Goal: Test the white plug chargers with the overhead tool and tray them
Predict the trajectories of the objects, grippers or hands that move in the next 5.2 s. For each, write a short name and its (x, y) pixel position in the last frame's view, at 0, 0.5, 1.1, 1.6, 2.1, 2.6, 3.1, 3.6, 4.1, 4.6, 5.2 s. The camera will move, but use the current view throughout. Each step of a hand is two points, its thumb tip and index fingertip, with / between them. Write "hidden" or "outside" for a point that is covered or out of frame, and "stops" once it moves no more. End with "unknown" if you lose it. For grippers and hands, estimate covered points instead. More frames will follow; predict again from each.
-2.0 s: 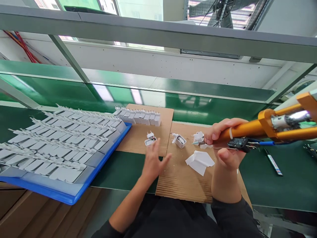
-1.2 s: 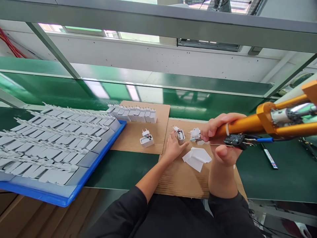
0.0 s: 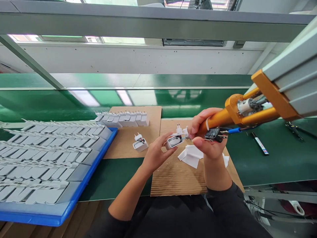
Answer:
orange overhead dispensing tool: (226, 116) (224, 117) (228, 119) (233, 124) (232, 122) (232, 122) (233, 122) (232, 122) (232, 123) (233, 122) (227, 112)
white plug charger: (175, 140) (177, 140) (175, 142) (179, 146) (177, 146) (176, 146) (175, 146) (175, 146) (175, 146) (155, 148) (135, 150)
left hand: (175, 147)/(173, 133) (176, 147)/(175, 133) (175, 148)/(174, 136) (189, 146)/(182, 137) (192, 146)/(181, 135) (192, 146)/(182, 135) (192, 146)/(182, 134) (191, 146)/(182, 134) (191, 146)/(182, 135) (175, 147)/(169, 138) (146, 151)/(134, 137)
right hand: (193, 140)/(204, 117) (194, 138)/(202, 118) (194, 143)/(204, 122) (198, 151)/(207, 126) (195, 148)/(206, 125) (196, 147)/(205, 125) (197, 146)/(205, 125) (196, 145)/(205, 124) (197, 146)/(206, 124) (198, 152)/(206, 122) (205, 145)/(207, 115)

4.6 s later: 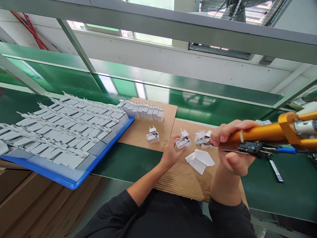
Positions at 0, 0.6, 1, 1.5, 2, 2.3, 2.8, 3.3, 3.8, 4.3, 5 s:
orange overhead dispensing tool: (272, 134) (262, 124) (261, 124) (262, 126) (258, 126) (259, 125) (262, 124) (259, 125) (255, 126) (253, 126) (252, 127)
white plug charger: (183, 141) (155, 141) (151, 135) stops
white plug charger: (200, 138) (200, 138) (200, 138) (195, 139) (190, 140) (189, 142) (187, 142) (191, 140) (199, 139) (202, 140) (201, 140)
left hand: (186, 148)/(181, 138) (156, 145)/(149, 129) (152, 140)/(142, 125) unknown
right hand: (227, 155)/(240, 129) (232, 150)/(238, 123) (231, 150)/(239, 121) (231, 151)/(236, 122) (231, 150)/(237, 121) (231, 149)/(239, 120) (231, 150)/(238, 120) (223, 141)/(237, 120) (217, 140)/(233, 121) stops

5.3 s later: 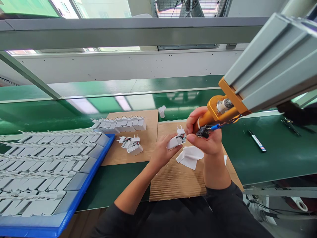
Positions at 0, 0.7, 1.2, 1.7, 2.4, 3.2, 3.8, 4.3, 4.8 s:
orange overhead dispensing tool: (210, 116) (213, 120) (215, 120) (215, 119) (214, 120) (217, 120) (211, 120) (213, 119) (214, 117)
white plug charger: (177, 140) (179, 144) (180, 146) (179, 145) (179, 145) (179, 145) (140, 155) (133, 147) (129, 146)
left hand: (180, 145)/(179, 135) (189, 146)/(184, 141) (191, 147)/(185, 140) (192, 148)/(185, 138) (191, 148)/(185, 138) (191, 148)/(184, 138) (146, 156)/(144, 149) (138, 149)/(133, 142) (163, 123)/(156, 113)
right hand: (185, 137)/(191, 117) (186, 145)/(193, 120) (186, 144)/(193, 121) (187, 143)/(195, 121) (187, 143)/(194, 122) (187, 144)/(195, 121) (194, 149)/(196, 120) (198, 150)/(197, 118) (200, 153)/(196, 118)

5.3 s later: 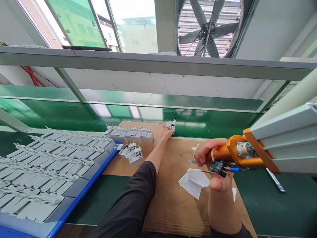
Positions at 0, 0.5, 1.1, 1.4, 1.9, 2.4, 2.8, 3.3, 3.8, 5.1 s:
orange overhead dispensing tool: (227, 152) (229, 149) (227, 148) (227, 148) (226, 147) (226, 147) (226, 145) (225, 145) (225, 146) (215, 151)
white plug charger: (168, 125) (173, 147) (169, 162) (171, 156) (171, 157) (178, 156) (178, 153) (183, 158) (186, 159) (171, 168)
white plug charger: (172, 127) (177, 153) (176, 176) stops
left hand: (173, 131)/(164, 123) (179, 155)/(177, 146) (174, 170)/(177, 158) (168, 156)/(173, 145) (167, 157)/(170, 158) (184, 163)/(183, 153) (184, 158)/(184, 150) (186, 164)/(187, 153) (186, 164)/(187, 156) (187, 168)/(182, 157)
right hand: (214, 189)/(209, 148) (214, 183)/(210, 146) (212, 179)/(210, 144) (212, 176)/(211, 144) (212, 176)/(210, 143) (209, 175)/(209, 142) (208, 173)/(209, 141) (200, 165)/(208, 142) (200, 164)/(207, 144) (182, 179)/(193, 148)

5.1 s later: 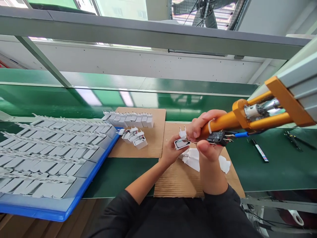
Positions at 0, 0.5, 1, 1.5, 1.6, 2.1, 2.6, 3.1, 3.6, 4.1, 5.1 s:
orange overhead dispensing tool: (231, 120) (234, 122) (236, 125) (238, 125) (237, 125) (237, 127) (238, 125) (240, 125) (239, 122) (240, 124) (237, 127)
white plug charger: (182, 143) (181, 144) (181, 145) (182, 144) (182, 144) (177, 142) (146, 146) stops
white plug charger: (183, 157) (183, 157) (183, 157) (183, 157) (183, 157) (183, 157) (183, 157) (178, 151) (180, 151) (179, 143) (182, 145)
left hand: (189, 146)/(184, 137) (190, 149)/(183, 138) (190, 149)/(184, 138) (190, 149)/(184, 137) (190, 149)/(184, 137) (184, 148)/(179, 137) (148, 150)/(146, 141) (181, 156)/(183, 138) (183, 158)/(182, 148) (180, 150)/(180, 139) (181, 150)/(183, 140)
right hand: (198, 146)/(207, 120) (197, 144)/(207, 123) (201, 148)/(209, 126) (202, 147)/(210, 125) (202, 147)/(209, 125) (207, 159)/(212, 127) (221, 155)/(216, 123) (226, 155)/(219, 124) (224, 153)/(218, 123) (208, 146)/(218, 124) (206, 144)/(217, 126)

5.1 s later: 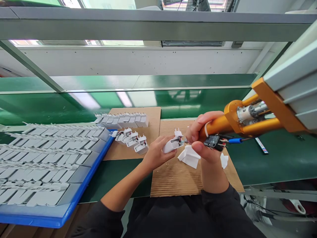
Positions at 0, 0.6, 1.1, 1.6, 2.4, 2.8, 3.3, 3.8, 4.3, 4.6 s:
orange overhead dispensing tool: (224, 123) (226, 124) (232, 128) (233, 129) (231, 129) (231, 128) (232, 128) (231, 129) (228, 126) (230, 122)
white plug charger: (172, 145) (173, 145) (179, 150) (175, 152) (170, 151) (170, 152) (170, 152) (169, 149) (139, 154) (137, 150)
left hand: (175, 149)/(177, 138) (179, 150)/(179, 141) (188, 143)/(188, 145) (194, 149)/(190, 145) (191, 151)/(186, 149) (191, 153)/(187, 145) (191, 152)/(187, 145) (190, 149)/(185, 141) (152, 154)/(151, 145) (149, 150)/(145, 139)
right hand: (191, 144)/(203, 123) (193, 151)/(205, 125) (193, 157)/(205, 129) (196, 155)/(205, 129) (197, 154)/(204, 129) (196, 154)/(204, 129) (196, 154)/(204, 129) (210, 175)/(206, 129) (218, 169)/(207, 125) (225, 164)/(210, 122)

